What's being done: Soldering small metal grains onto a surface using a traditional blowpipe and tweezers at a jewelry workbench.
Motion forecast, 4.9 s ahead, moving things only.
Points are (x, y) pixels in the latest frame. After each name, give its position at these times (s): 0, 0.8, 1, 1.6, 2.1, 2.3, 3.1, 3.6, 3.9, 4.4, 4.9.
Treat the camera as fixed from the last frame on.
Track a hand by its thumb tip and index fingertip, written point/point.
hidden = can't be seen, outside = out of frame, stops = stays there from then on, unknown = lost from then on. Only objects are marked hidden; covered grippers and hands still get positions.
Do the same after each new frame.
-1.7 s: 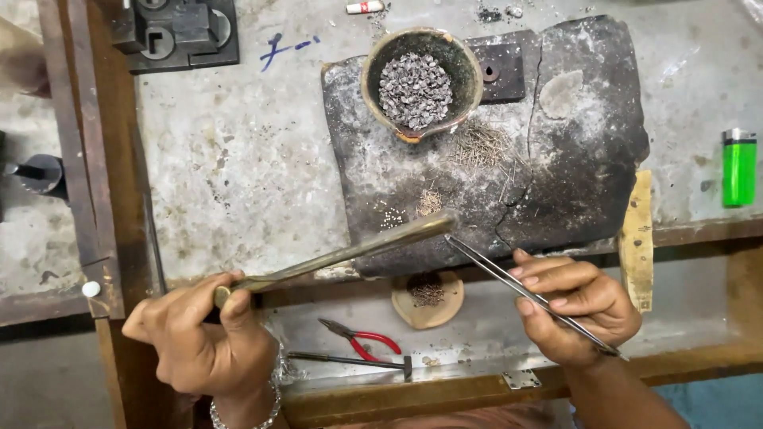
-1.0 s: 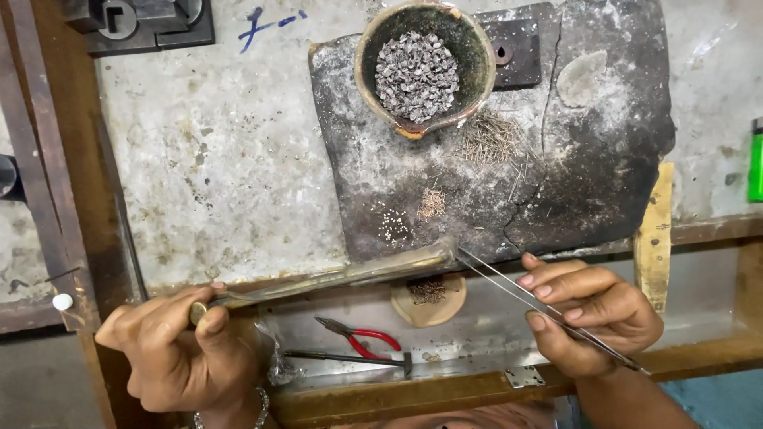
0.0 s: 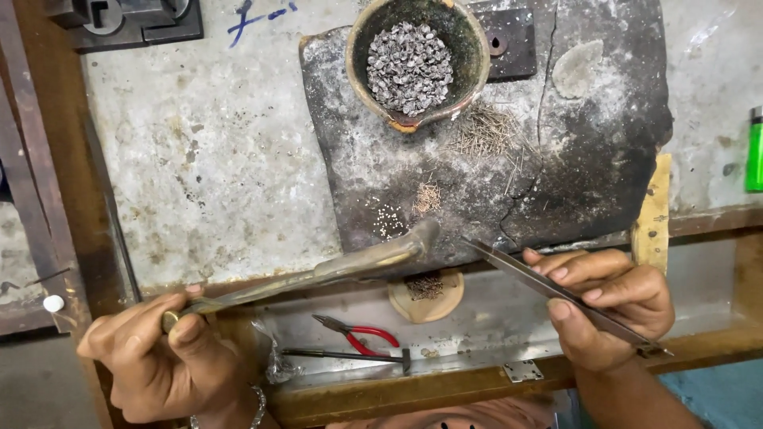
brass blowpipe torch: (304, 279) (297, 276) (297, 277) (295, 275) (299, 272) (301, 271) (309, 273) (318, 282) (317, 282) (323, 285) (316, 289)
long steel tweezers: (564, 296) (584, 295) (590, 290) (597, 294) (593, 305) (593, 307) (613, 335) (581, 298) (571, 292) (565, 291) (574, 290)
left hand: (182, 317)/(179, 302) (165, 325)/(164, 310) (168, 328)/(164, 313) (162, 331)/(163, 313) (163, 324)/(163, 310) (172, 325)/(170, 308) (189, 329)/(184, 318) (198, 324)/(197, 313) (201, 323)/(199, 312) (208, 319)/(203, 306) (198, 320)/(195, 310)
right hand: (559, 306)/(595, 299) (560, 298)/(600, 304) (562, 293)/(607, 301) (565, 292)/(617, 301) (556, 301)/(596, 310) (557, 299)/(598, 314) (589, 342)/(634, 348) (568, 301)/(605, 319) (558, 295)/(597, 307) (557, 295)/(596, 309) (562, 296)/(596, 300)

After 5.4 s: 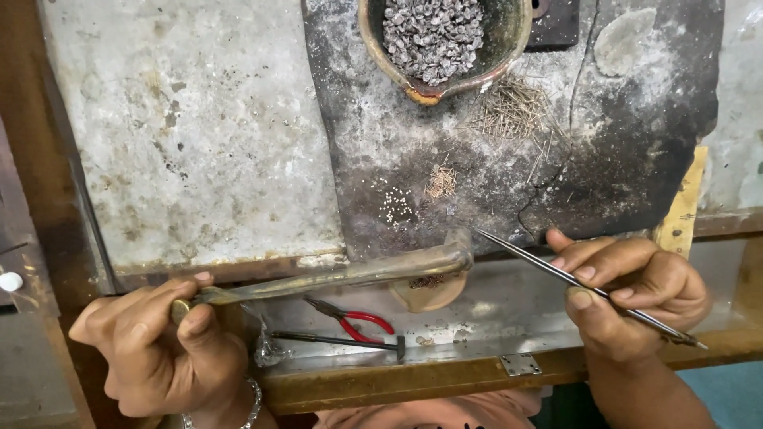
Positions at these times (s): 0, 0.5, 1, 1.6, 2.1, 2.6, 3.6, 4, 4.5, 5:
long steel tweezers: (589, 288) (583, 296) (583, 295) (577, 292) (578, 295) (575, 294) (581, 300) stops
left hand: (194, 310)/(186, 293) (191, 320)/(187, 310) (203, 317)/(197, 301) (194, 316)/(188, 304) (206, 315)/(197, 297) (194, 318)/(191, 305) (204, 314)/(195, 299) stops
right hand: (578, 293)/(615, 305) (571, 303)/(611, 317) (570, 301)/(608, 308) (567, 299)/(603, 306) (565, 300)/(604, 309) (569, 304)/(607, 311) stops

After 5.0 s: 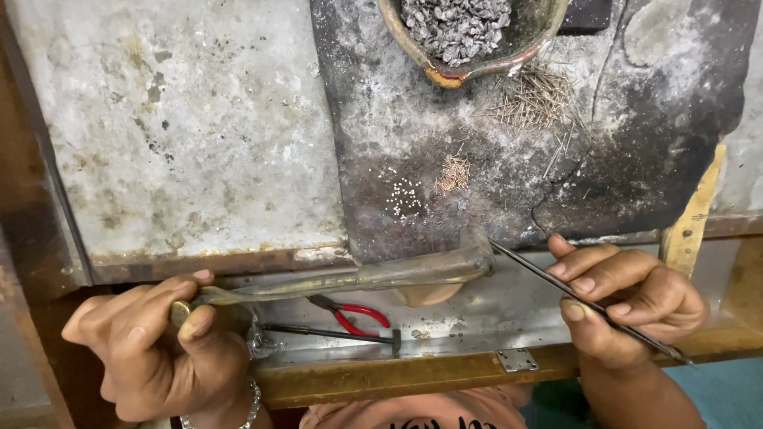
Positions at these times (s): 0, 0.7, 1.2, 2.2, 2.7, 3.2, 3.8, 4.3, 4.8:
brass blowpipe torch: (336, 281) (322, 281) (333, 285) (335, 286) (323, 284) (333, 286) (334, 283) (320, 282) (317, 283)
left hand: (197, 311)/(186, 293) (176, 317)/(169, 297) (191, 314)/(180, 296) (193, 315)/(182, 294) (178, 319)/(169, 297) (188, 313)/(179, 296) (193, 314)/(183, 295) (173, 318)/(169, 298) (170, 319)/(163, 299)

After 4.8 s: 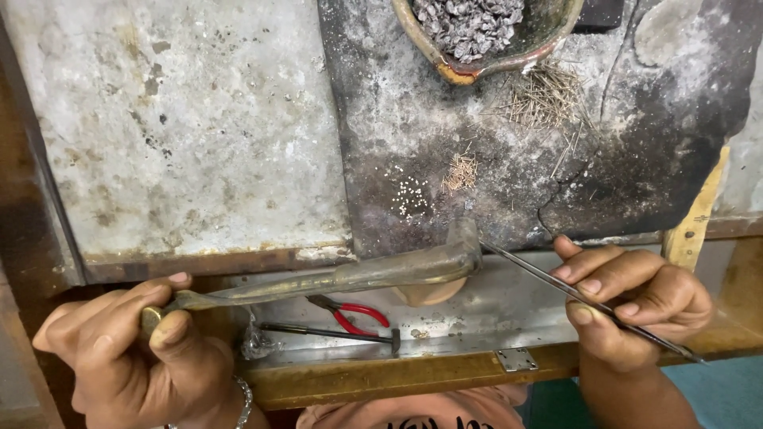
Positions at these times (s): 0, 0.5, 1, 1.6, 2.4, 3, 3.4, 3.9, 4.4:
brass blowpipe torch: (320, 281) (320, 280) (316, 278) (310, 272) (308, 272) stops
long steel tweezers: (591, 303) (594, 301) (608, 297) (680, 248) (688, 227) (675, 270) (688, 239) (693, 232) (716, 210)
left hand: (169, 319)/(159, 298) (168, 316)/(160, 300) (172, 313)/(163, 296) (167, 317)/(167, 295) (168, 318)/(168, 298) (158, 317)/(164, 299) (156, 319)/(161, 299) stops
right hand: (584, 309)/(626, 314) (587, 307)/(629, 314) (600, 303)/(644, 306) (675, 246)/(725, 263) (675, 215)/(734, 226) (645, 278)/(706, 293) (686, 234)/(725, 245) (700, 224)/(739, 241) (718, 188)/(761, 202)

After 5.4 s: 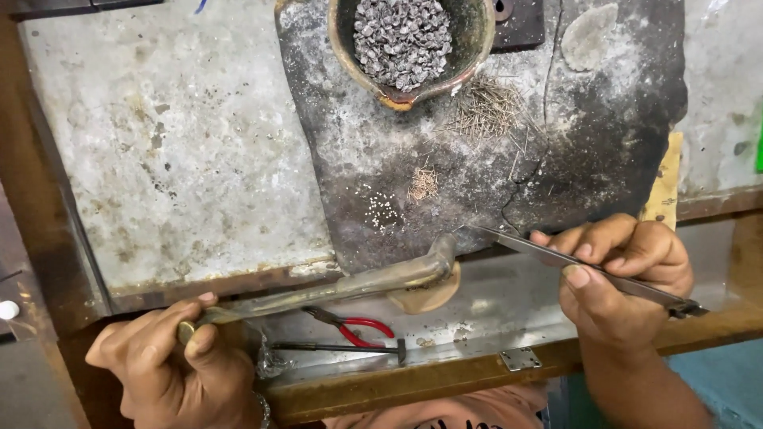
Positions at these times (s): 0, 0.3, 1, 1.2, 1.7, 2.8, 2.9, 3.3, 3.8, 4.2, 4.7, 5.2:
brass blowpipe torch: (325, 293) (328, 290) (334, 293) (333, 294) (334, 293) (332, 291) (332, 291) (331, 291) (307, 289) (299, 285) (279, 280) (274, 295)
long steel tweezers: (588, 269) (583, 266) (573, 273) (573, 273) (572, 273) (572, 272) (573, 272) (574, 271) (575, 272) (583, 290) (597, 301) (555, 273)
left hand: (201, 326)/(190, 315) (206, 324)/(195, 312) (209, 328)/(198, 313) (210, 329)/(196, 314) (212, 328)/(195, 313) (209, 324)/(195, 312) (208, 324)/(198, 311) (206, 328)/(194, 312) (180, 331)/(178, 315) (174, 331)/(171, 319) (150, 344)/(150, 330) (145, 346)/(131, 344)
right hand: (574, 272)/(618, 273) (569, 269)/(612, 270) (566, 273)/(609, 277) (566, 272)/(607, 278) (564, 271)/(605, 276) (567, 268)/(608, 273) (568, 272)/(608, 275) (569, 271)/(610, 274) (566, 270)/(607, 273) (569, 288)/(609, 287) (590, 312)/(632, 304) (538, 283)/(581, 283)

